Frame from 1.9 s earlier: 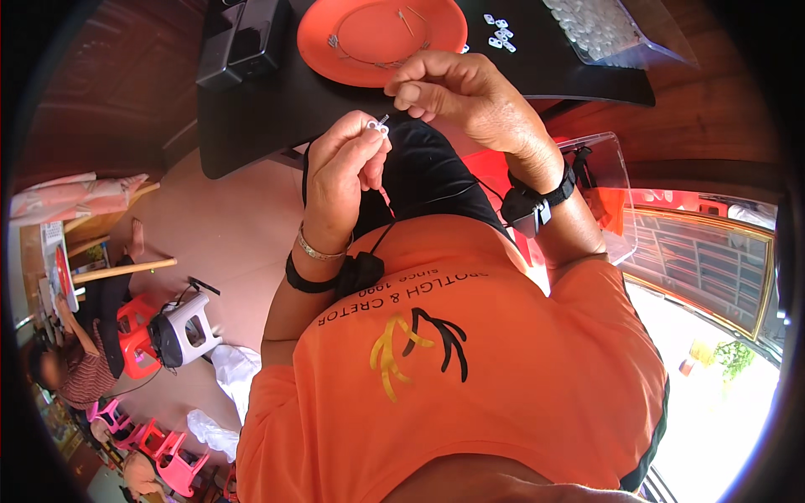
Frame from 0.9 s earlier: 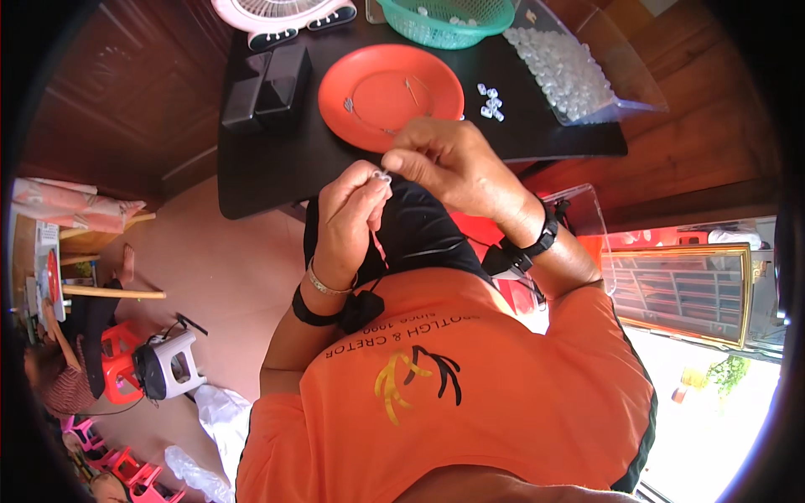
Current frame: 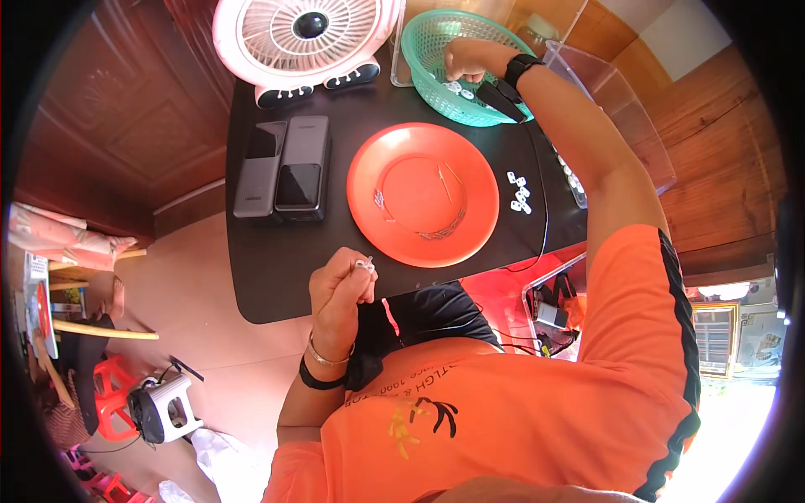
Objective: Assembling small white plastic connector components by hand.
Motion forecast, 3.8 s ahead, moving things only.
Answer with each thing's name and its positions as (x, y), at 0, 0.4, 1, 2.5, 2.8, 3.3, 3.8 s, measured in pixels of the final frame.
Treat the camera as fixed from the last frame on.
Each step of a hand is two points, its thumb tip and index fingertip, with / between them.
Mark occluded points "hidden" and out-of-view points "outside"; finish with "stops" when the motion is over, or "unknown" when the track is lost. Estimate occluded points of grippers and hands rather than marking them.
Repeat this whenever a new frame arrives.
small white plastic connector base: (365, 265) (362, 256) (414, 261) (435, 265) (441, 277) (436, 285) (440, 287)
thin metal pin: (370, 259) (366, 249) (419, 250) hidden hidden hidden hidden
white plastic connector cap: hidden (455, 44) (489, 204) (445, 260) (441, 268) (435, 276) (439, 282)
left hand: (361, 266)/(368, 276) (359, 257)/(367, 269) (410, 262)/(416, 279) (433, 269)/(440, 277) (427, 272)/(441, 272) (417, 271)/(433, 270) (414, 280)/(427, 292)
right hand: (451, 74)/(458, 71) (453, 47)/(450, 44) (504, 202)/(483, 186) (449, 287)/(446, 260) (445, 293)/(442, 268) (430, 302)/(436, 270) (432, 306)/(442, 285)

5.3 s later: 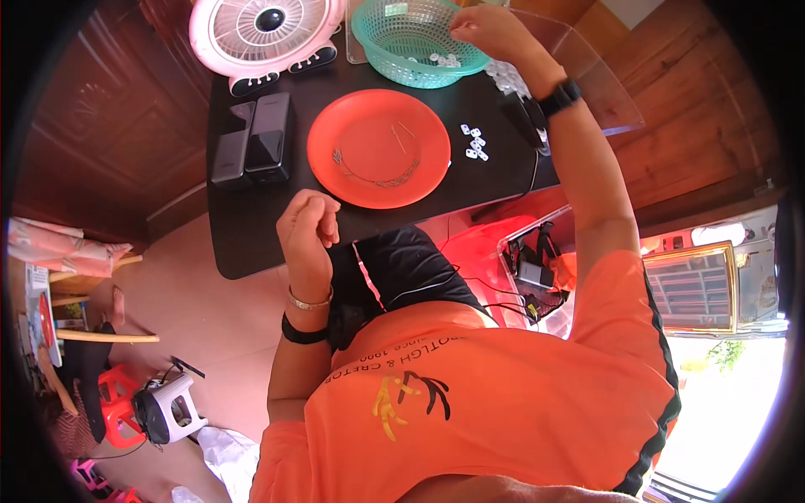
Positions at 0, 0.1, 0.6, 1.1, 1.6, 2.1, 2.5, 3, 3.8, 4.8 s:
small white plastic connector base: hidden hidden hidden hidden hidden hidden (367, 219) (330, 193) (330, 192) (345, 201)
left hand: (315, 200)/(332, 210) (319, 199)/(336, 209) (319, 204)/(336, 212) (321, 199)/(337, 208) (364, 218)/(380, 221) (376, 220)/(395, 226) (365, 221)/(376, 228) (328, 192)/(335, 205) (325, 191)/(334, 203) (340, 200)/(351, 210)
right hand: (452, 36)/(457, 33) (447, 47)/(453, 45) (461, 156)/(461, 147) (445, 157)/(454, 150) (434, 168)/(431, 163) (397, 219)/(396, 219) (381, 223)/(383, 217) (387, 116)/(399, 111) (390, 118)/(399, 115) (365, 144)/(379, 143)

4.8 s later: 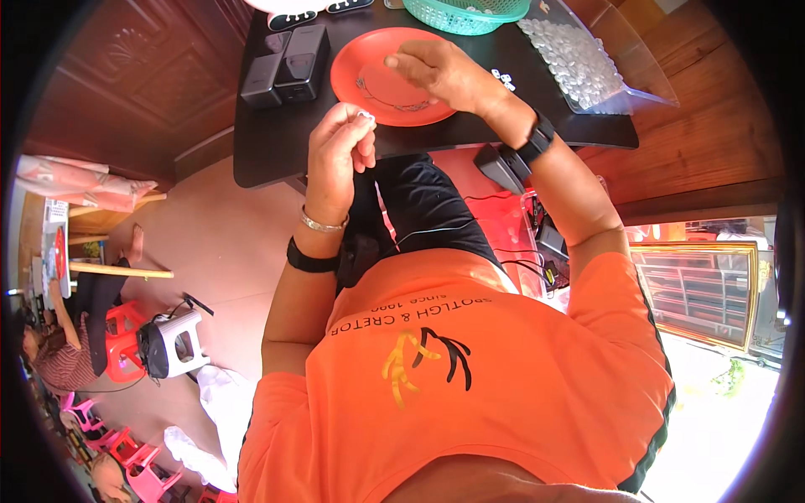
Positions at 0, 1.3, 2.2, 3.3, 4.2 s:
small white plastic connector base: (366, 117) (380, 130) (372, 125) (348, 119) (362, 115)
left hand: (361, 115)/(371, 127) (381, 131)/(383, 148) (368, 123)/(371, 141) (343, 118)/(348, 128) (352, 112)/(365, 124)
right hand: (391, 68)/(406, 72) (380, 116)/(393, 121) (387, 116)/(382, 117) (466, 19)/(470, 20) (444, 53)/(427, 45)

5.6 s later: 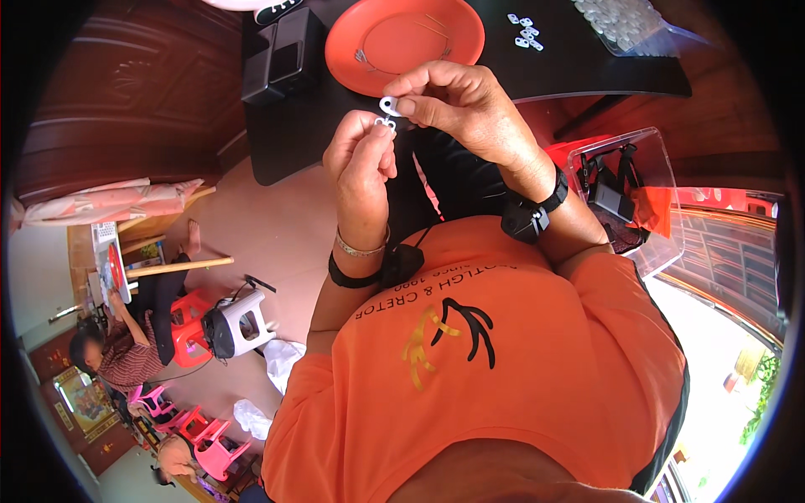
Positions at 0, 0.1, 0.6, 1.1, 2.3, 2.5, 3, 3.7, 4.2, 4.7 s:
small white plastic connector base: (386, 124) (387, 125) (381, 122) (388, 130) (385, 133) (399, 90) hidden hidden hidden hidden
white plastic connector cap: (391, 106) (390, 110) (380, 112) (385, 120) (384, 129) (399, 84) hidden hidden hidden hidden
left hand: (379, 125)/(390, 138) (380, 126)/(390, 139) (372, 123)/(387, 135) (373, 122)/(389, 133) (361, 128)/(381, 143) (354, 130)/(385, 134) (353, 128)/(381, 133) (343, 121)/(370, 126) (346, 120)/(371, 123) (352, 119)/(374, 121)
right hand: (403, 107)/(391, 97) (402, 110)/(391, 100) (390, 133)/(381, 113) (394, 146)/(381, 114) (381, 144)/(375, 123) (399, 98)/(397, 71) unknown

